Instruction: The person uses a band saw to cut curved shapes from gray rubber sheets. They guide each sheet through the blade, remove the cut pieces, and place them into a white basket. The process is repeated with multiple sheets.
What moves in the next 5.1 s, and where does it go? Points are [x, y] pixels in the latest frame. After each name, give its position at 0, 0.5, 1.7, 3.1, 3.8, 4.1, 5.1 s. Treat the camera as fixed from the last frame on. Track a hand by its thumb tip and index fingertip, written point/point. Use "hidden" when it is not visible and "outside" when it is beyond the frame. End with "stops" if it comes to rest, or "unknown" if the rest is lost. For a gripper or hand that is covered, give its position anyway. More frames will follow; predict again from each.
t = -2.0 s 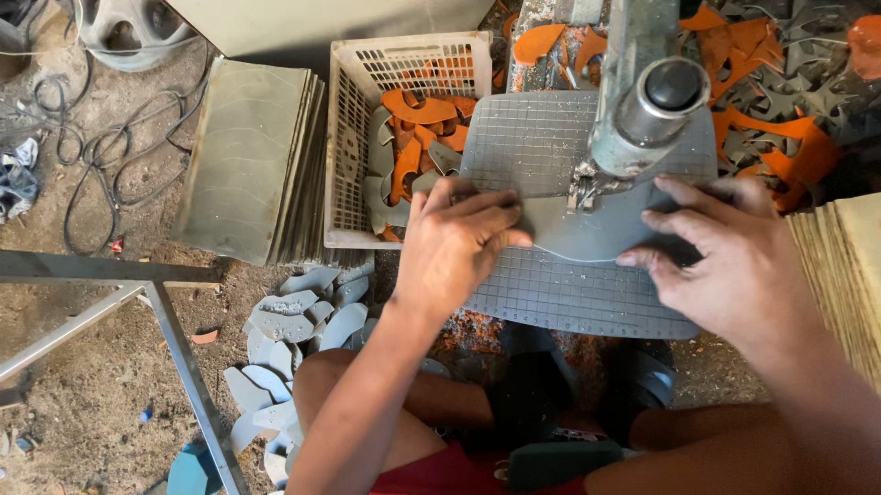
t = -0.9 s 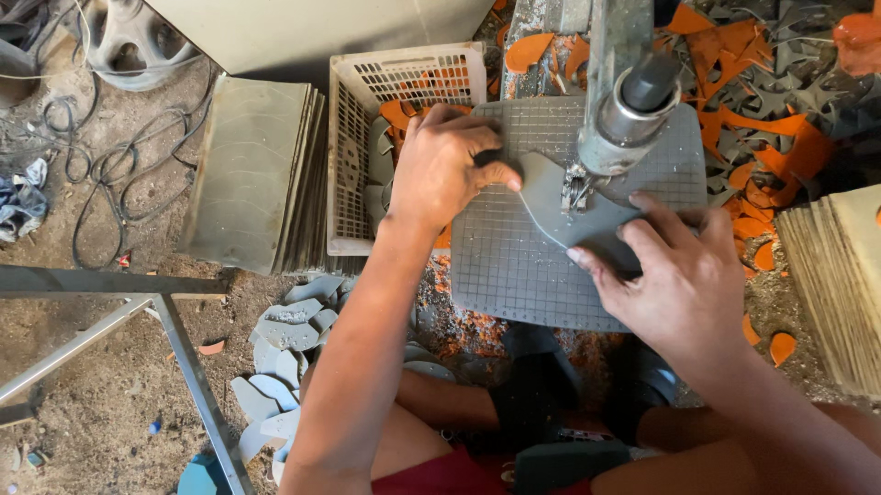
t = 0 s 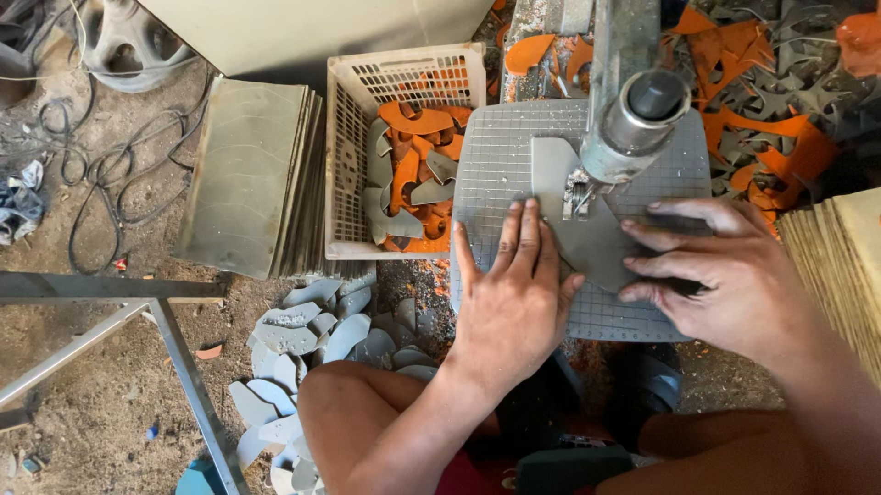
gray curved rubber piece: [578, 220] [574, 212] [557, 216] [566, 176] [569, 163] [572, 157] [402, 127]
left hand: [578, 275]/[543, 223] [563, 257]/[536, 197] [546, 202]/[559, 150] [560, 235]/[543, 192] [557, 214]/[551, 168] [558, 209]/[554, 161] [358, 177]/[349, 187]
right hand: [639, 292]/[634, 268] [599, 294]/[610, 270] [538, 261]/[573, 246] [611, 195]/[621, 176] [626, 190]/[632, 176] [628, 183]/[628, 155] [681, 184]/[712, 136]

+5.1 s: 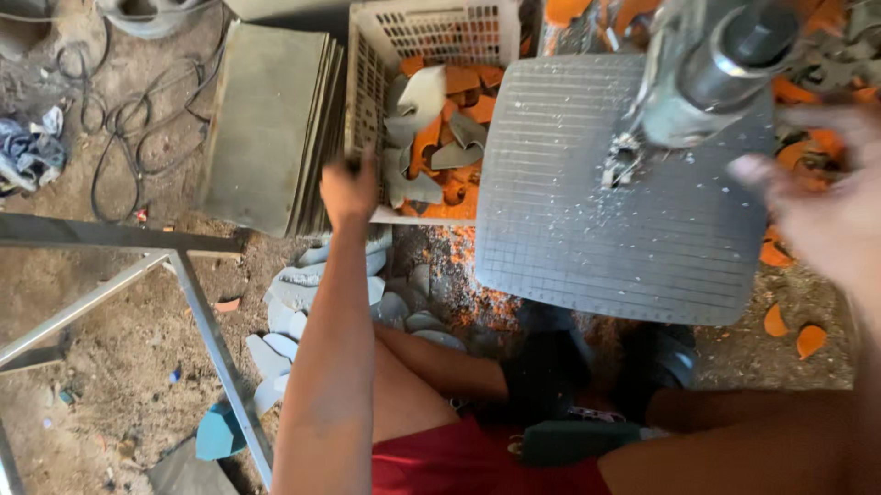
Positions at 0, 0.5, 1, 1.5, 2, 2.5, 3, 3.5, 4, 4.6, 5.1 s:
gray curved rubber piece: [424, 94] [425, 137] stops
gray curved rubber piece: hidden hidden hidden [541, 361] [569, 263] [586, 230] [583, 213] [575, 210] [583, 210] [591, 210] [598, 209]
left hand: [372, 147]/[363, 157] [432, 315]/[426, 313] [446, 320]/[459, 308] [506, 367]/[506, 358] [568, 355]/[539, 314] [535, 250]/[539, 209] [515, 226]/[540, 182] [525, 225]/[532, 180] [538, 231]/[532, 189] [550, 241]/[531, 202] [569, 246]/[537, 214]
right hand: [729, 166]/[770, 112] [672, 155]/[706, 125] [658, 168]/[712, 92] [716, 187]/[750, 157] [643, 328]/[624, 279] [641, 297]/[623, 287] [640, 281]/[620, 268] [634, 277]/[619, 254] [655, 252]/[639, 240] [680, 222]/[667, 225] [687, 190]/[680, 193]

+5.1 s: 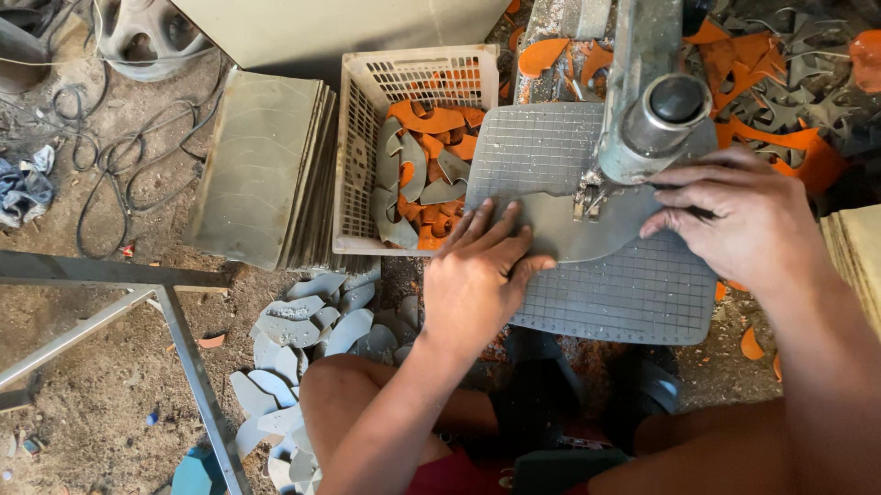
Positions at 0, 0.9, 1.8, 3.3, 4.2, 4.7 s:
gray curved rubber piece: [581, 230] [589, 223] [571, 230] [577, 201] [564, 177] [549, 171]
left hand: [555, 262]/[525, 233] [576, 269]/[550, 239] [555, 294]/[543, 270] [627, 269]/[587, 274] [550, 258]/[549, 203] [544, 254]/[542, 206]
right hand: [660, 213]/[653, 216] [644, 176]/[648, 164] [616, 247]/[625, 227] [620, 209]/[621, 202] [589, 264]/[617, 231] [608, 250]/[624, 229]

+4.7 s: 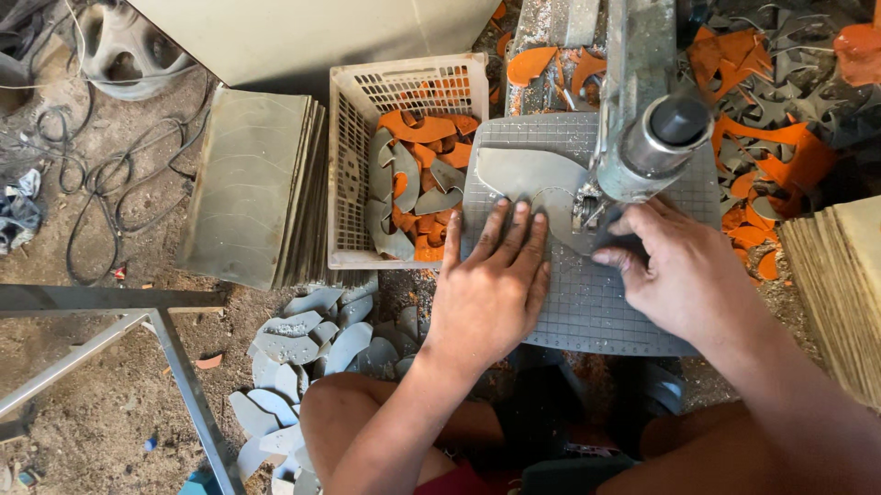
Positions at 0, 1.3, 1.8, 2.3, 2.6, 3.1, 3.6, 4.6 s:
gray curved rubber piece: [544, 182] [541, 173] [535, 144] [386, 177] stops
left hand: [542, 265]/[538, 216] [545, 250]/[536, 204] [495, 175]/[468, 123] [371, 252]/[370, 255] [422, 305]/[417, 316] [485, 352]/[483, 351] [484, 372]/[482, 352] [516, 375]/[513, 358]
right hand: [606, 257]/[622, 235] [624, 219]/[610, 198] [655, 161]/[667, 133] [649, 147]/[661, 128] [642, 145]/[653, 131] [654, 141]/[663, 137] [654, 144]/[660, 145] [670, 354]/[669, 276]

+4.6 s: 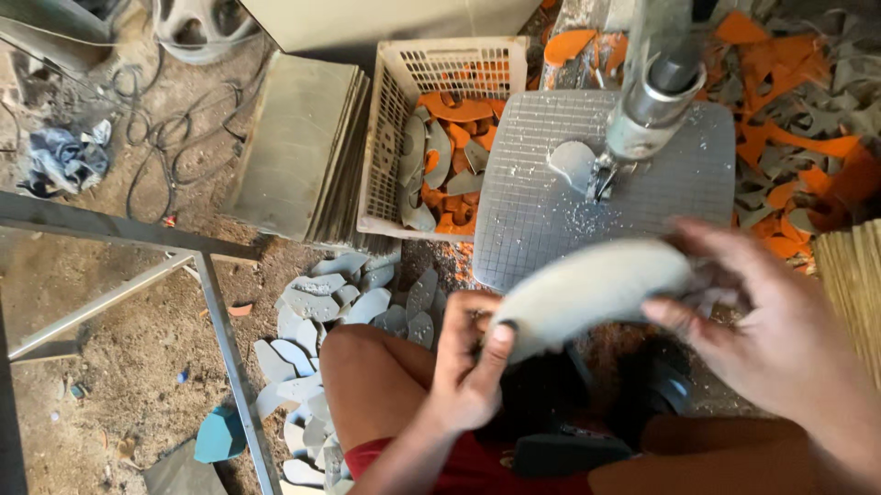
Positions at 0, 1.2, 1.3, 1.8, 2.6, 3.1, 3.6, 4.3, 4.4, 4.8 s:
gray curved rubber piece: [585, 289] [571, 227] [572, 225] [573, 221] [590, 216] [606, 211] [606, 202] [566, 221] [561, 222] [562, 213]
left hand: [503, 327]/[503, 312] [527, 238]/[541, 192] [527, 235]/[543, 190] [528, 226]/[544, 182] [551, 237]/[543, 194] [578, 242]/[549, 209] [586, 238]/[553, 209] [517, 256]/[512, 223] [518, 259]/[516, 221] [530, 264]/[522, 234]
right hand: [652, 320]/[660, 246] [619, 279]/[606, 257] [619, 276]/[605, 256] [623, 267]/[605, 251] [665, 217]/[657, 216] [673, 185]/[677, 176] [658, 159]/[666, 148] [612, 241]/[632, 214] [613, 233]/[632, 210] [613, 211]/[624, 193]

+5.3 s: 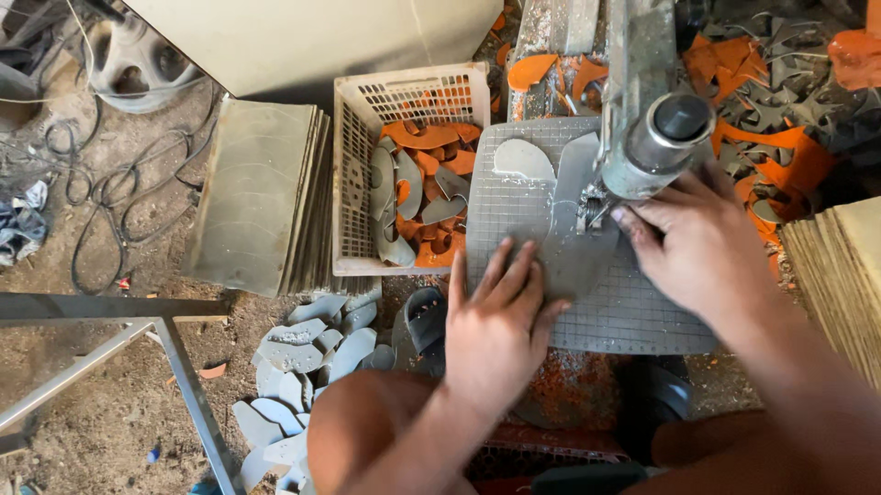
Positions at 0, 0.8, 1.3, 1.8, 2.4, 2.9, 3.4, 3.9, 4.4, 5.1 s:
gray curved rubber piece: [578, 234] [573, 230] [575, 214] [573, 214] [573, 207] [568, 198] [561, 190] [558, 180] [552, 173] [529, 132]
small gray teardrop rubber offcut: [523, 159] [523, 159] [523, 159] [505, 123] [496, 121] [469, 144] [469, 144] [469, 144] hidden hidden
left hand: [564, 301]/[537, 266] [573, 490]/[562, 429] [536, 423]/[532, 381] [545, 206]/[561, 175] [540, 200]/[549, 158] [534, 205]/[531, 160] [528, 208]/[516, 169] [524, 202]/[513, 161] [521, 199]/[506, 161] [513, 193]/[464, 136]
right hand: [618, 215]/[623, 199] [571, 304]/[607, 261] [583, 298]/[613, 247] [583, 292]/[618, 241] [589, 287]/[616, 239] [606, 277]/[617, 225] [625, 256]/[614, 229] [633, 242]/[613, 218] [639, 229]/[613, 216] [645, 166]/[646, 148]

